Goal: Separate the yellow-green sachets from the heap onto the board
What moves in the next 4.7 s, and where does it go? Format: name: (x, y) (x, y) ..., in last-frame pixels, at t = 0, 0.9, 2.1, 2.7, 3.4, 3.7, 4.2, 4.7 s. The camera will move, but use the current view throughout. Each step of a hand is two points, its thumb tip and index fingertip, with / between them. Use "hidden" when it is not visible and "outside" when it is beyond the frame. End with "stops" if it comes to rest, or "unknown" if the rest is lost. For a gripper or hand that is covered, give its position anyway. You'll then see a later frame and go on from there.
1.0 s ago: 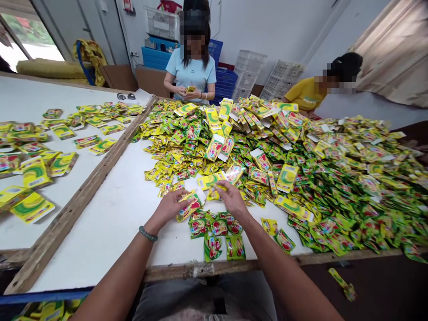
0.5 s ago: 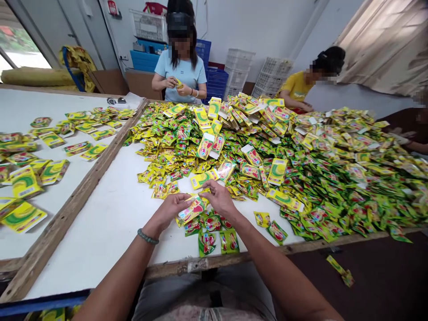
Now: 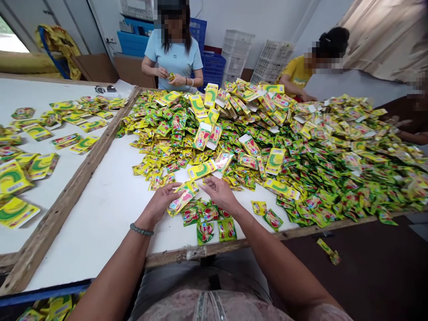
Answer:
yellow carton: (181, 200) (178, 200) (183, 204) (178, 202) (72, 188) (16, 181) stops
green sachet: hidden (206, 188) (196, 193) hidden hidden hidden hidden hidden
green sachet: hidden hidden hidden hidden (223, 191) (217, 191) (208, 187) (200, 188)
right hand: (200, 190)/(202, 185) (204, 188)/(203, 186) (196, 186)/(195, 185) (191, 186)/(188, 183) (224, 187)/(230, 183) (217, 191)/(220, 183) (210, 181)/(212, 184) (201, 181)/(201, 181)

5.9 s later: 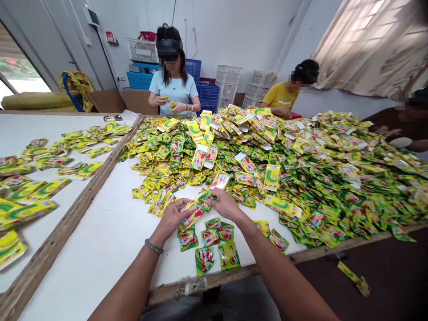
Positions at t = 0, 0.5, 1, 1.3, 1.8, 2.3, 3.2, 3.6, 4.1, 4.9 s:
yellow carton: (193, 212) (188, 215) (188, 217) (186, 220) (188, 222) (145, 220) (34, 214) stops
yellow carton: (220, 182) (220, 182) (220, 182) (220, 182) (220, 182) (217, 186) (163, 200) (183, 221) (182, 221) (181, 216)
green sachet pair: (187, 226) (187, 226) (187, 226) (187, 226) (187, 226) (187, 226) (189, 228) (200, 203) (200, 205) (190, 201)
right hand: (207, 199)/(209, 202) (200, 201)/(203, 200) (200, 203)/(203, 197) (198, 206)/(199, 196) (198, 212)/(197, 196) (226, 192)/(214, 182) (183, 246)/(187, 231) (198, 202)/(198, 199) (197, 203)/(197, 201) (207, 197)/(204, 196)

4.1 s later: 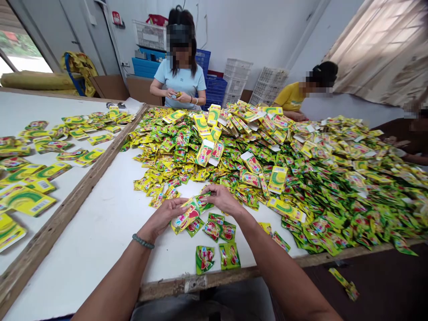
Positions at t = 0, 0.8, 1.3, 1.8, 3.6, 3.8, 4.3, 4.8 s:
yellow carton: (185, 217) (183, 211) (183, 216) (186, 216) outside hidden hidden hidden
green sachet pair: (203, 202) (193, 197) hidden hidden hidden hidden hidden hidden
yellow sachet: hidden (206, 188) (203, 201) (200, 204) hidden hidden hidden hidden
yellow sachet: hidden hidden hidden hidden (173, 196) (172, 196) (192, 192) (195, 192)
left hand: (190, 209)/(195, 202) (187, 203)/(186, 195) (190, 206)/(190, 199) (191, 208)/(194, 201) (130, 184)/(122, 178) (175, 190)/(170, 193) (192, 186)/(191, 190) (198, 189)/(195, 188)
right hand: (200, 200)/(200, 197) (210, 194)/(206, 192) (203, 197)/(199, 197) (200, 203)/(199, 202) (223, 191)/(214, 185) (212, 191)/(204, 184) (209, 187)/(206, 192) (201, 193)/(201, 191)

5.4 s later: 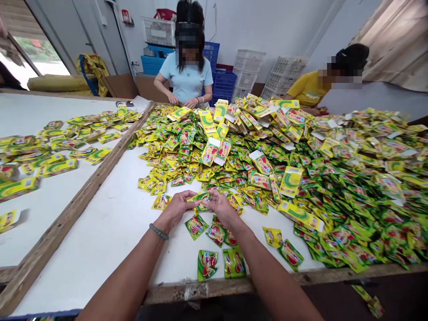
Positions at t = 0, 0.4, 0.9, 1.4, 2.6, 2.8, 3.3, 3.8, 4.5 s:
yellow carton: (211, 152) (211, 152) (215, 147) hidden (196, 211) (195, 214) (197, 214) (196, 217) (199, 213)
green sachet: (201, 202) (204, 202) (221, 190) (231, 181) (210, 196) (211, 198) (212, 201) (212, 204) (211, 199)
left hand: (202, 203)/(200, 197) (202, 204)/(197, 197) (219, 151)/(208, 144) unknown
right hand: (203, 202)/(205, 195) (203, 202)/(201, 200) (221, 187)/(221, 183) (228, 183)/(226, 179) (211, 199)/(212, 193) (211, 202)/(213, 194) (211, 205)/(216, 204) (213, 203)/(210, 206) (213, 198)/(212, 192)

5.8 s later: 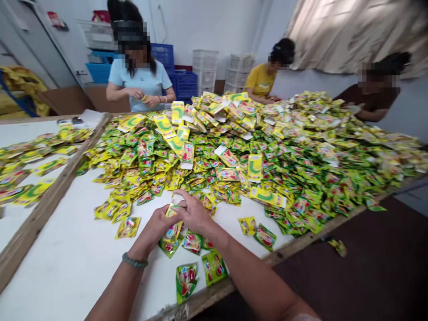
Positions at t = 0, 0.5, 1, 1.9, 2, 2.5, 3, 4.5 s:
yellow carton: (227, 174) (231, 179) (147, 238) (164, 211) (166, 216) (167, 223) (168, 225) (173, 230)
yellow sachet: hidden hidden hidden (196, 188) (197, 187) (195, 192) (185, 209) hidden
right hand: (179, 206)/(175, 192) (225, 182)/(221, 169) (177, 215)/(181, 185) (196, 189)/(195, 186) (197, 188)/(197, 184) (193, 195)/(196, 195) (186, 202)/(186, 204) (185, 212)/(183, 210)

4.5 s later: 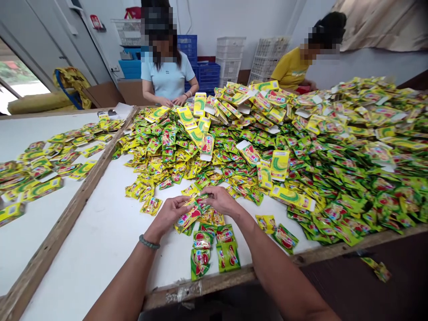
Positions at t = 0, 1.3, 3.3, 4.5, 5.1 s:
yellow carton: (249, 152) (249, 152) hidden (193, 199) (189, 207)
right hand: (202, 201)/(199, 199) (203, 186)/(201, 174) unknown

